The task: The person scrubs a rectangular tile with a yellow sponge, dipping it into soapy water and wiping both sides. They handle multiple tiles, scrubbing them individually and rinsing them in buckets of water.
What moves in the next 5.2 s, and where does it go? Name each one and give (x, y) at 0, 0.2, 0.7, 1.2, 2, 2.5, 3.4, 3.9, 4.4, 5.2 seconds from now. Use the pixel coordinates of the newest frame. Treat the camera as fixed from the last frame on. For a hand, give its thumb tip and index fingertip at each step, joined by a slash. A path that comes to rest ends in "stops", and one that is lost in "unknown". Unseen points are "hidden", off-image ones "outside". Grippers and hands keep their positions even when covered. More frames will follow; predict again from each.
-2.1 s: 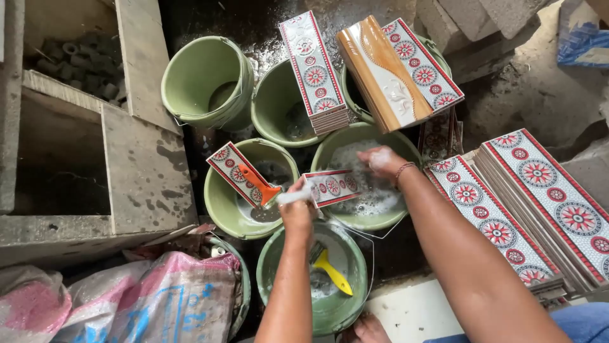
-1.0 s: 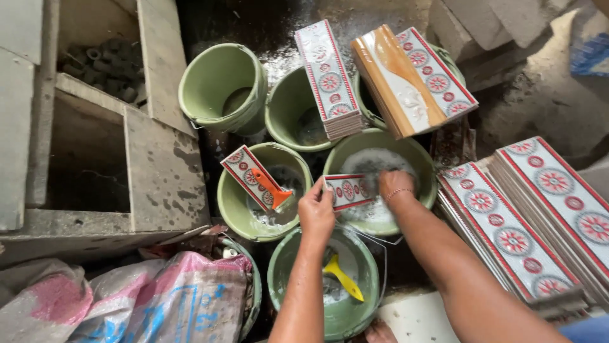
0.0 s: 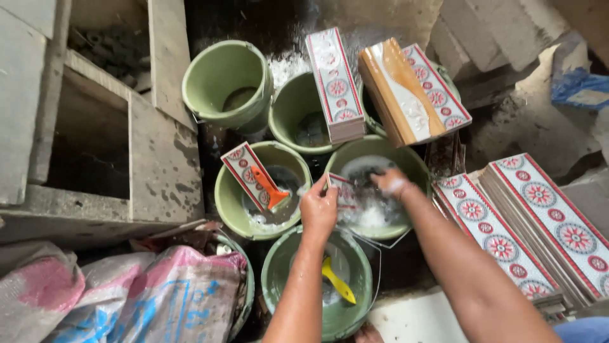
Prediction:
red and white patterned tile: (344, 193) (345, 193) (338, 167) (344, 101) (334, 85) (335, 73) stops
red and white patterned tile: (250, 177) (250, 177) (250, 177) (250, 177) (250, 177) (250, 171) (251, 177) (243, 183) (242, 159) (242, 159)
orange-handled brush: (270, 190) (270, 190) (270, 190) (270, 190) (270, 190) (270, 190) (278, 177) (273, 184) (284, 179) (276, 196)
left hand: (335, 187)/(328, 175) (337, 191)/(327, 175) (312, 147)/(305, 130) (315, 174)/(309, 168) (314, 201)/(307, 190) (263, 192)/(253, 183) (254, 178)/(248, 185) (246, 183)/(238, 187) (261, 198)/(261, 194) (285, 216)/(284, 220)
right hand: (376, 184)/(377, 179) (369, 174)/(366, 181) (345, 216)/(360, 161) (334, 150)/(376, 126) (336, 156)/(336, 129) (336, 131)/(330, 103) (284, 187)/(280, 170) (269, 195)/(274, 177) (276, 186)/(280, 179) (271, 200)/(272, 193)

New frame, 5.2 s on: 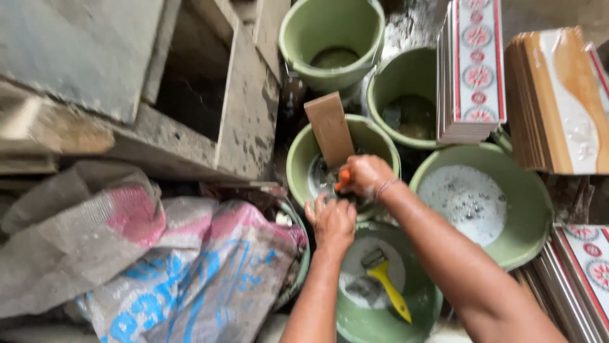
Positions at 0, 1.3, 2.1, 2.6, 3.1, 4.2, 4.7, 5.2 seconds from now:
red and white patterned tile: (331, 131) (331, 131) (326, 144) (362, 234) (367, 248) (372, 254) (371, 251) (365, 259)
orange-handled brush: (343, 179) (359, 166) (346, 164) stops
yellow-handled brush: (384, 281) (384, 281) (379, 266) (410, 296) (380, 286) (411, 294) (403, 307) (423, 288)
left hand: (353, 206)/(349, 208) (338, 194)/(335, 185) (312, 142)/(307, 141) (326, 265)/(315, 263) (324, 274)/(317, 273) (359, 306)/(345, 271) (359, 301)/(340, 264) (358, 307)/(339, 269)
right hand: (342, 184)/(345, 177) (366, 161)/(375, 138) (381, 272)/(382, 274) (412, 301)/(412, 285) (378, 292)/(379, 282) (402, 296)/(404, 287) (391, 304)/(392, 294) (401, 291)/(403, 281)

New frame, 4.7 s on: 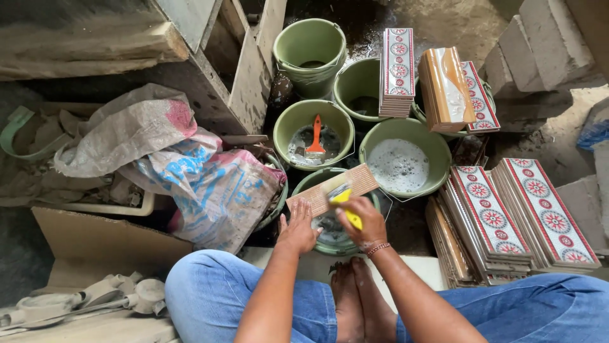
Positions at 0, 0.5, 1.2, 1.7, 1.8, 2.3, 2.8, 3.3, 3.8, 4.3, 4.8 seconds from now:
yellow-handled brush: (346, 205) (358, 189) (361, 196) (365, 200) (366, 199) (349, 216) (390, 202) (356, 217) (336, 223) (337, 221) (354, 213)
right hand: (340, 209)/(341, 203) (346, 198)/(348, 192) (352, 204)/(357, 198) (355, 210)/(359, 202) (360, 210)/(363, 203) (352, 225)/(353, 215) (381, 211)/(384, 205) (355, 221)/(354, 216) (339, 228)/(338, 221) (340, 228)/(340, 223) (354, 221)/(354, 214)

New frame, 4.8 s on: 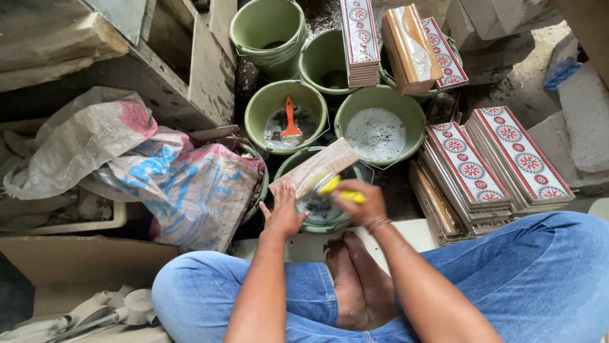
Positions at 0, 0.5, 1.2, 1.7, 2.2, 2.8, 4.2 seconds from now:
yellow-handled brush: (337, 189) (366, 168) (321, 201) (338, 176) (354, 152) (327, 182) (360, 178)
right hand: (338, 197)/(337, 190) (360, 180)/(363, 173) (328, 206)/(326, 199) (336, 184)/(337, 177) (344, 164)/(346, 158) (330, 187)/(329, 180) (355, 188)/(355, 183)

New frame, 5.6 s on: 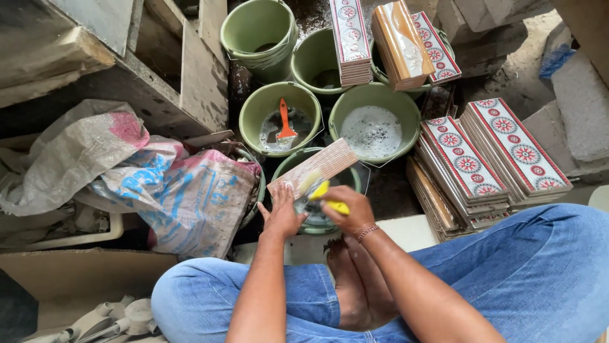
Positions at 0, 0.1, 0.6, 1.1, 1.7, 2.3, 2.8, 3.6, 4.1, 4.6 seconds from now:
red and white patterned tile: (312, 171) (312, 172) (309, 172) (311, 174) (297, 165) (306, 172) stops
yellow-handled brush: (323, 193) (323, 189) (351, 148) (383, 137) (384, 137) (328, 193) (336, 165) (339, 155) (306, 184) (311, 172)
left hand: (307, 214)/(288, 187) (306, 215)/(288, 187) (308, 213)/(289, 187) (326, 177)/(315, 161) (294, 165)/(286, 167) (303, 193)/(306, 198) (296, 202)/(283, 174) (300, 209)/(281, 183) (300, 209)/(271, 175) (300, 210)/(271, 174)
right hand: (328, 201)/(326, 193) (326, 196)/(325, 190) (346, 163)/(347, 157) (385, 137)/(391, 134) (391, 135)/(393, 133) (326, 198)/(324, 189) (334, 173)/(333, 163) (336, 170)/(334, 163) (312, 192)/(307, 185) (312, 181)/(310, 173)

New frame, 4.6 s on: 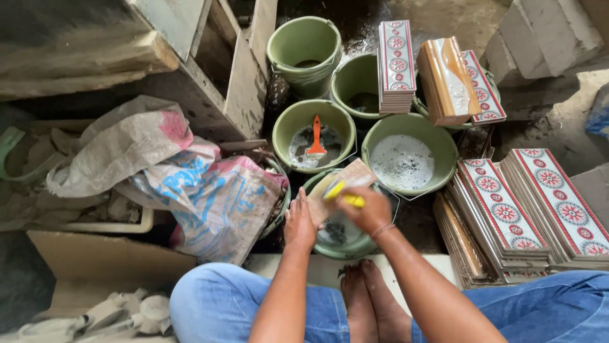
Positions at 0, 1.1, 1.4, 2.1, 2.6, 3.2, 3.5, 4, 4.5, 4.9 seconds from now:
yellow-handled brush: (341, 193) (367, 183) (344, 206) (335, 212) (365, 186) (353, 220) (368, 207) (352, 224) (364, 221) (353, 230)
left hand: (322, 229)/(299, 189) (322, 228)/(308, 185) (316, 230)/(300, 191) (316, 229)/(298, 192) (319, 232)/(299, 193) (318, 230)/(304, 202) (318, 230)/(304, 202) (318, 231)/(304, 203) (306, 201)/(308, 200) (305, 204)/(307, 201)
right hand: (341, 203)/(340, 194) (365, 189)/(367, 183) (346, 214)/(344, 206) (339, 215)/(336, 205) (359, 201)/(360, 194) (360, 225)/(356, 217) (369, 218)/(368, 211) (356, 230)/(353, 223) (361, 225)/(361, 218) (355, 229)/(350, 227)

